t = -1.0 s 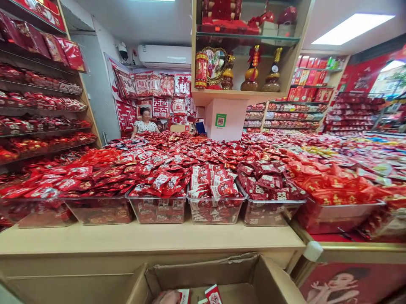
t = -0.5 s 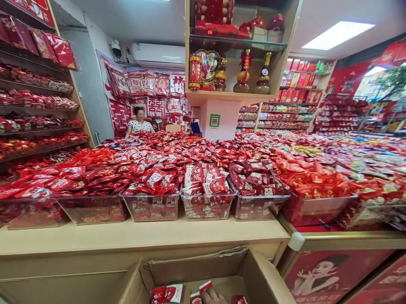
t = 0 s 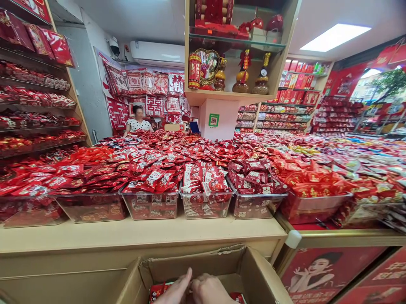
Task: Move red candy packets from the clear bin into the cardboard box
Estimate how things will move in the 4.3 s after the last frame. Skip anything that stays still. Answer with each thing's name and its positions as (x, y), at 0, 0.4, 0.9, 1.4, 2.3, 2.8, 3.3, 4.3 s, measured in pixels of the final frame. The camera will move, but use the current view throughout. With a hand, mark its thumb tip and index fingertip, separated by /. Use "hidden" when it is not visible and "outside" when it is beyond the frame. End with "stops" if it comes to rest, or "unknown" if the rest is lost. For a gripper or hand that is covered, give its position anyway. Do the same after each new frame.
red and white candy packet: hidden (181, 292) (189, 275) (190, 270) hidden hidden hidden (194, 268)
left hand: (195, 274)/(198, 288) (194, 271)/(192, 269) (198, 272)/(197, 261) (195, 261)/(197, 265) outside unknown
right hand: (196, 296)/(194, 293) (188, 295)/(184, 281) (196, 263)/(196, 270) (200, 254)/(201, 264) (228, 279)/(223, 281) unknown

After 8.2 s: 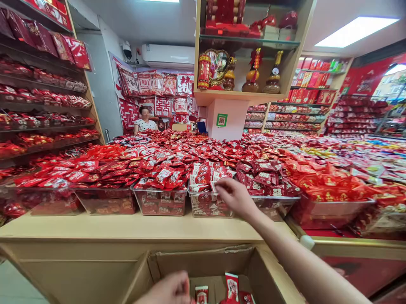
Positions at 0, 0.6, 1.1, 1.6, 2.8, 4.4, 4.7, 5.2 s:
red and white candy packet: (216, 187) (200, 246) (199, 258) (195, 255) (199, 255) (221, 168) (219, 168) hidden
left hand: (196, 283)/(190, 285) (200, 249)/(197, 245) (197, 252)/(200, 253) (197, 253)/(195, 252) (190, 245)/(193, 245) (196, 268)/(196, 268) (197, 270)/(197, 272) (184, 300)/(190, 281)
right hand: (218, 188)/(214, 186) (203, 248)/(204, 247) (194, 274)/(199, 260) (195, 264)/(201, 265) (198, 262)/(198, 257) (224, 165)/(224, 162) (224, 168)/(223, 167) (218, 275)/(210, 268)

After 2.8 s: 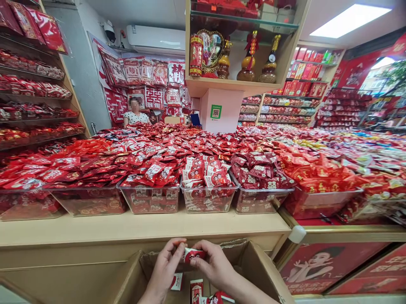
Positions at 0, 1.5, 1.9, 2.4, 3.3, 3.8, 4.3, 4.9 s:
red and white candy packet: (193, 255) (215, 163) (214, 164) hidden hidden hidden hidden hidden
red and white candy packet: (176, 281) hidden hidden hidden (184, 277) (188, 276) (194, 280) (200, 255)
left hand: (184, 246)/(186, 244) (190, 266)/(191, 266) (192, 268)/(192, 270) (179, 299)/(185, 278) (182, 296)/(180, 279) (189, 290)/(188, 283) (201, 282)/(200, 289) (187, 252)/(192, 261)
right hand: (193, 262)/(192, 257) (218, 160)/(218, 157) (218, 163)/(217, 162) (213, 274)/(204, 267) outside/(217, 292) outside/(210, 293) (201, 279)/(203, 285) (207, 252)/(210, 262)

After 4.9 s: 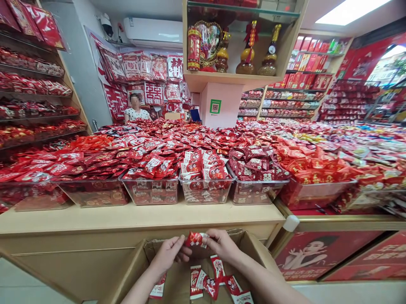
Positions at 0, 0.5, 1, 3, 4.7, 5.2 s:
red and white candy packet: (197, 240) (237, 169) (224, 202) (231, 163) hidden hidden
red and white candy packet: (158, 287) hidden hidden hidden (175, 248) (179, 225)
left hand: (186, 238)/(191, 246) (162, 289)/(171, 265) unknown
right hand: (204, 237)/(207, 246) (240, 175)/(241, 173) (230, 198)/(226, 198) (236, 164)/(232, 164) unknown

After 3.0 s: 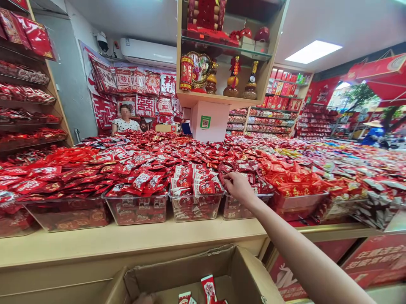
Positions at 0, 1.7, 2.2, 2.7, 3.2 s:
red and white candy packet: hidden (163, 276) (170, 247) (182, 279) (181, 277)

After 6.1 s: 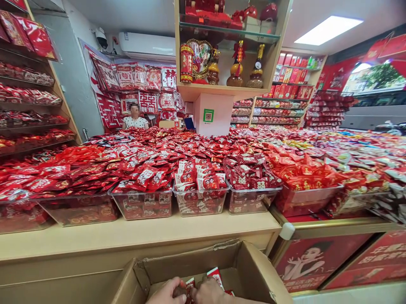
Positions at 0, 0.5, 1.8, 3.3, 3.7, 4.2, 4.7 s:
red and white candy packet: hidden (183, 264) outside outside stops
red and white candy packet: outside outside (203, 286) (181, 264) (182, 261) (193, 266) (187, 266)
left hand: (180, 300)/(186, 290) (186, 265)/(187, 266) (176, 296)/(184, 280) (182, 255)/(182, 254) (184, 261)/(183, 253) (185, 263)/(198, 280) (187, 262)/(189, 261)
right hand: (198, 298)/(195, 295) (191, 256)/(190, 259) (204, 301)/(201, 284) (189, 263)/(192, 261) (192, 265)/(192, 254) (197, 252)/(199, 256) (188, 275)/(191, 261)

